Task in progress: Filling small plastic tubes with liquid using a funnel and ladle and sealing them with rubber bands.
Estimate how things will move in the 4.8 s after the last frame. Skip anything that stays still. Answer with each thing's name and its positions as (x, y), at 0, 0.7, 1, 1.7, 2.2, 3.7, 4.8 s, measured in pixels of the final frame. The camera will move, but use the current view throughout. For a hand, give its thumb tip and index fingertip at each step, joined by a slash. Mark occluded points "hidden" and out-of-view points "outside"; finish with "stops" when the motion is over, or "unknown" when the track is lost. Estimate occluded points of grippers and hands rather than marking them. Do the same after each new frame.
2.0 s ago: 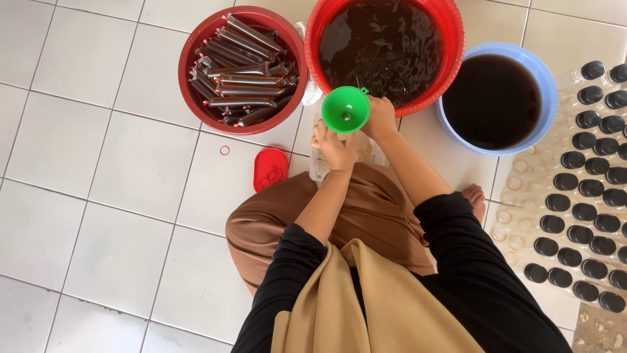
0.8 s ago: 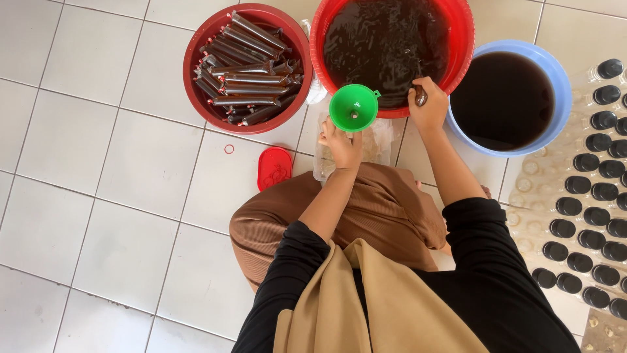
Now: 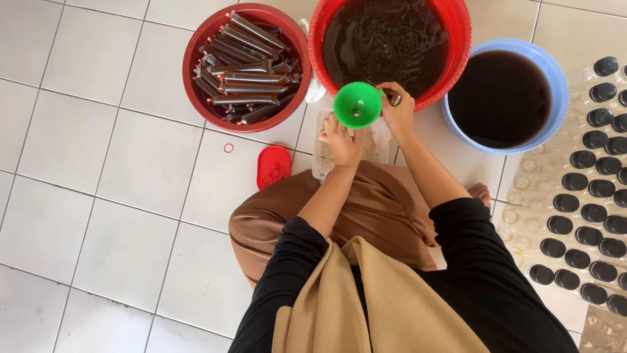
metal ladle with wooden handle: (393, 97) (392, 55) (413, 51) (396, 68) (361, 75) (457, 86) (393, 57)
right hand: (381, 95)/(376, 88) (407, 67)/(405, 61) (425, 68)/(424, 61) (401, 110)/(400, 96) (376, 111)/(382, 110) (445, 84)/(441, 81) (391, 73)/(391, 62)

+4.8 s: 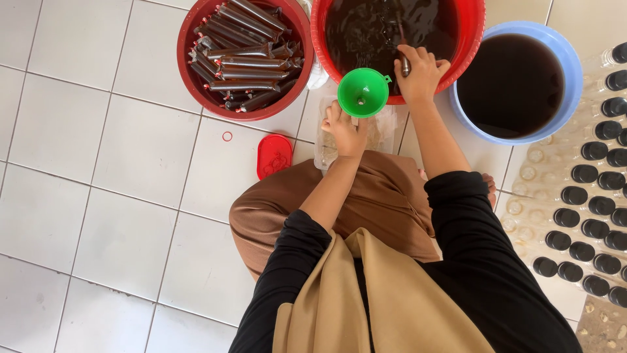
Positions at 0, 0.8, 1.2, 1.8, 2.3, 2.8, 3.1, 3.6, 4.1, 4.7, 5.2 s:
metal ladle with wooden handle: (402, 41) (442, 90) (430, 101) (407, 56) (436, 61) (432, 71) (447, 65) (449, 76) (425, 110) (417, 119) (414, 124)
right hand: (399, 59)/(399, 47) (434, 87)/(438, 79) (417, 101)/(415, 96) (416, 83)/(412, 75) (433, 95)/(434, 83) (451, 85)/(455, 80) (474, 77)/(475, 72) (500, 91)/(502, 84) (465, 141)/(468, 131) (444, 167)/(448, 153) (428, 183)/(429, 173)

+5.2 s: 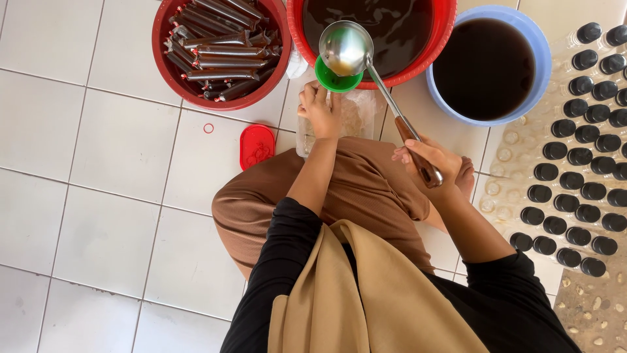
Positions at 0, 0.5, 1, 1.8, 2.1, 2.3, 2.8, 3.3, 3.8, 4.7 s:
green plastic funnel: (338, 76) (338, 73) (329, 64) (324, 64) (326, 64) (326, 64) (326, 72) (327, 74) (327, 71) (319, 66)
metal ladle with wooden handle: (386, 96) (383, 98) (415, 56) (409, 59) (419, 46) (418, 49) (395, 76) (393, 78) (395, 74) (430, 64)
right hand: (403, 155)/(403, 145) (403, 159)/(399, 151) (423, 82)/(423, 75) (434, 71)/(438, 66) (460, 60)/(462, 52) (467, 61)/(468, 55) (431, 102)/(434, 94) (424, 111)/(426, 101) (427, 112)/(430, 100) (454, 90)/(457, 86)

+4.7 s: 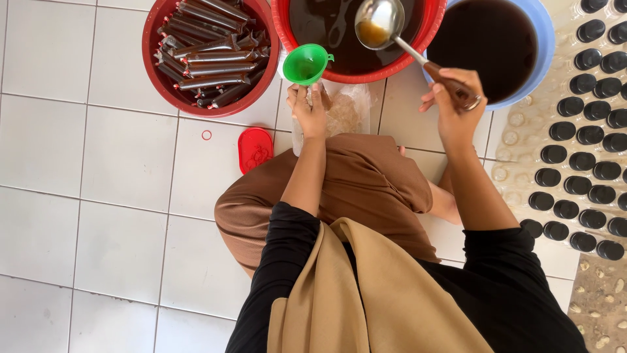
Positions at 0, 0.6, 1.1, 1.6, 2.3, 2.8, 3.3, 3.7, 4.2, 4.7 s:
green plastic funnel: (306, 65) (317, 63) (324, 65) (340, 47) (321, 100) (319, 119) stops
metal ladle with wooden handle: (414, 54) (405, 91) (402, 90) stops
small clear plastic tube: (310, 96) (315, 97) (316, 97) (325, 90) (253, 131) (203, 165) (208, 164) (206, 154) (203, 154) (227, 157)
red rubber band: hidden hidden hidden hidden hidden hidden hidden hidden (252, 127) (232, 135)
left hand: (313, 85)/(314, 82) (323, 85)/(321, 84) (327, 87)/(322, 85) (327, 86)/(327, 79) (247, 123)/(244, 116) (196, 161)/(193, 157) (200, 162)/(199, 158) (196, 155)/(194, 151) (195, 148)/(199, 146) (224, 154)/(222, 148)
right hand: (439, 81)/(441, 76) (413, 143)/(405, 136) (407, 139)/(406, 130) (362, 41)/(359, 42) (332, 114)/(331, 109) (271, 144)/(263, 142) (259, 139)/(251, 123) (274, 127)/(266, 131) (246, 124)/(245, 124) (228, 136)/(230, 132)

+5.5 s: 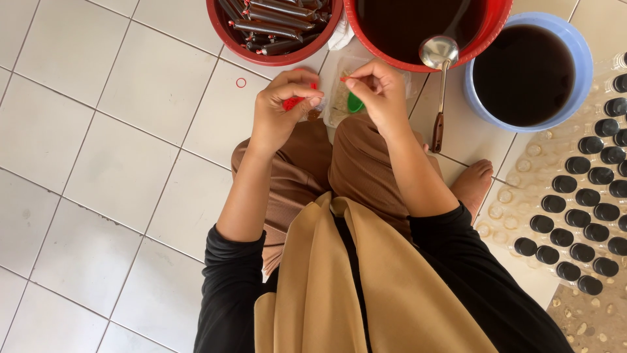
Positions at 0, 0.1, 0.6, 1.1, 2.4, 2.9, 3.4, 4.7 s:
small clear plastic tube: (316, 111) (319, 113) (330, 118) (320, 134) (328, 122) (315, 108) (466, 160) (378, 109)
red rubber band: (345, 77) (335, 84) (339, 101) (335, 89) (325, 86) (347, 82) hidden (390, 91)
left hand: (318, 98)/(321, 94) (322, 98)/(326, 96) (330, 113)/(332, 116) (327, 108)/(327, 110) (332, 108)/(333, 104) (316, 88)/(309, 91) (423, 135)/(414, 139) (384, 107)/(379, 110)
right hand: (345, 81)/(349, 81) (334, 87)/(339, 88) (342, 98)/(344, 99) (359, 84)/(362, 76) (324, 101)/(332, 98) (415, 70)/(409, 71) (340, 163)/(341, 163) (415, 96)/(424, 82)

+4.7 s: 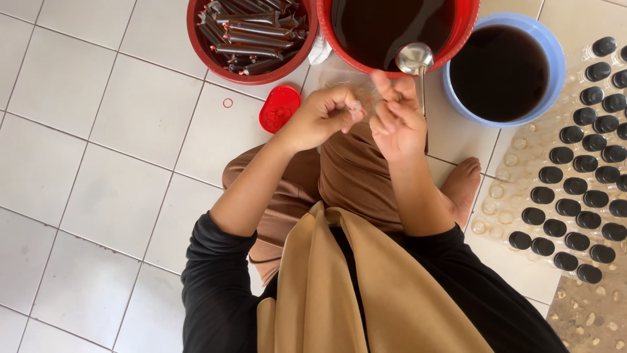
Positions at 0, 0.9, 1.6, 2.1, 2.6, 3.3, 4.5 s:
small clear plastic tube: (357, 118) (391, 103) (392, 70) (392, 69) (386, 69) (377, 92) (381, 87)
red rubber band: (366, 100) (419, 69) (407, 39) (404, 44) (395, 43) (375, 70) (370, 67)
left hand: (362, 115)/(358, 119) (420, 78)/(414, 83) (411, 25)/(410, 37) (407, 28)/(399, 44) (393, 41)/(393, 43) (381, 66)/(375, 75) (363, 50)/(361, 60)
right hand: (393, 102)/(399, 88) (409, 88)/(434, 46) (407, 43)/(428, 29) (399, 51)/(427, 31) (392, 49)/(437, 13) (374, 74)/(399, 20) (393, 62)/(387, 67)

